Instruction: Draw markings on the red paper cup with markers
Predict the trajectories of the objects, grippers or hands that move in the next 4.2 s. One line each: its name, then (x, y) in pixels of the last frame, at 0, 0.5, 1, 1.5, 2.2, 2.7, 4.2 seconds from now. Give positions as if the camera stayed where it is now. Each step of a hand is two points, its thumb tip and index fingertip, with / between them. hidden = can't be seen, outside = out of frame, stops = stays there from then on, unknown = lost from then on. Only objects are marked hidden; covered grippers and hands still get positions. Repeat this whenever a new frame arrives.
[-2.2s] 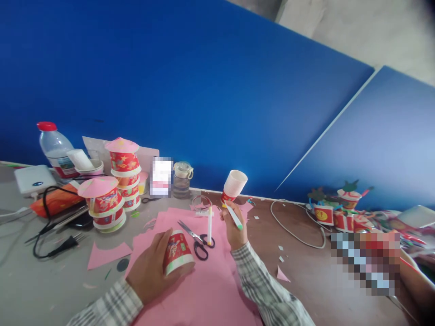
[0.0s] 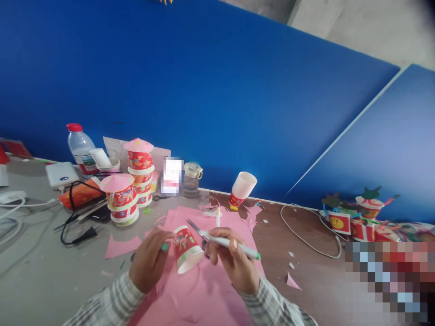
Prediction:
white marker with green end: (232, 245) (215, 263) (215, 264) (205, 282) (198, 282) (213, 261) hidden
green marker cap: (165, 246) (174, 252) (157, 231) (166, 241) (174, 250) (192, 228) hidden
white marker with yellow end: (218, 220) (218, 220) (218, 220) (218, 220) (218, 220) (218, 220) (226, 214)
yellow marker cap: (219, 210) (219, 210) (219, 210) (219, 210) (219, 210) (219, 210) (226, 202)
left hand: (169, 244)/(173, 235) (175, 250)/(183, 240) (163, 234)/(161, 216) (162, 231)/(171, 231) (169, 242)/(179, 234) (155, 231)/(162, 218) (194, 267)/(185, 224)
right hand: (232, 241)/(212, 235) (210, 260)/(194, 258) (211, 261)/(195, 257) (199, 296)/(188, 261) (191, 295)/(180, 261) (203, 264)/(200, 237) (226, 220)/(222, 208)

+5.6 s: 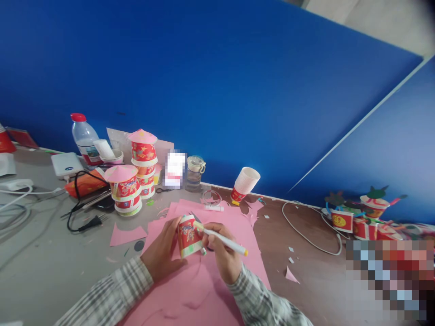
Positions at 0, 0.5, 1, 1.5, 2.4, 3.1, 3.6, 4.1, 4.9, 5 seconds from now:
white marker with yellow end: (224, 240) (237, 222) (238, 221) (220, 242) stops
yellow marker cap: (199, 226) (223, 210) (202, 212) stops
right hand: (212, 233)/(206, 228) (228, 214)/(221, 210) (231, 215)/(222, 211) (209, 237)/(203, 235) (206, 238)/(201, 239) (208, 236)/(202, 238) stops

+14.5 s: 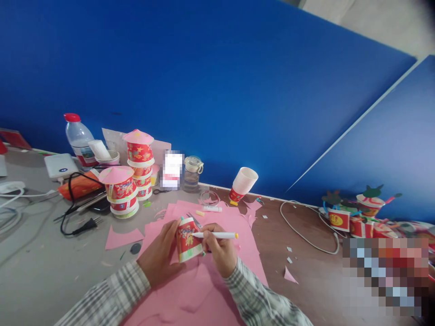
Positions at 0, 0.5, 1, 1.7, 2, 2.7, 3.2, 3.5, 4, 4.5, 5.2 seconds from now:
right hand: (205, 232)/(201, 233) (202, 235)/(198, 235) (204, 234)/(200, 235) (207, 232)/(203, 234) (208, 233)/(204, 237) (205, 236)/(201, 239) (205, 233)/(201, 238) (204, 235)/(200, 239) (206, 235)/(203, 239) stops

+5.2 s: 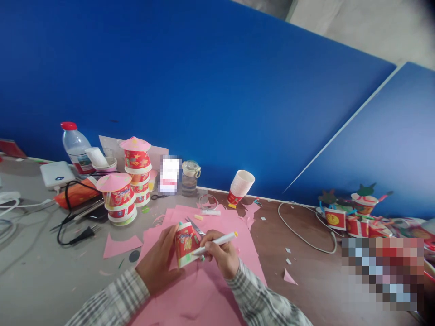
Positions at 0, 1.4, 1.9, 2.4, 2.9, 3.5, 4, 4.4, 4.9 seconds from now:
white marker with yellow end: (216, 243) (215, 244) (215, 243) (216, 245) (214, 250) (214, 247) (223, 234) (218, 243) (208, 256)
left hand: (186, 270)/(179, 225) (187, 272)/(178, 225) (187, 273)/(180, 227) (186, 273)/(179, 227) (187, 276)/(180, 228) (186, 276)/(180, 228) (186, 271)/(178, 227) (186, 263)/(172, 223) (185, 262)/(172, 222)
right hand: (206, 244)/(202, 247) (204, 245)/(200, 249) (204, 245)/(200, 249) (204, 247)/(199, 251) (201, 250)/(194, 255) (201, 249)/(195, 255) (217, 229)/(208, 221) (205, 240)/(205, 224) (201, 246)/(196, 236)

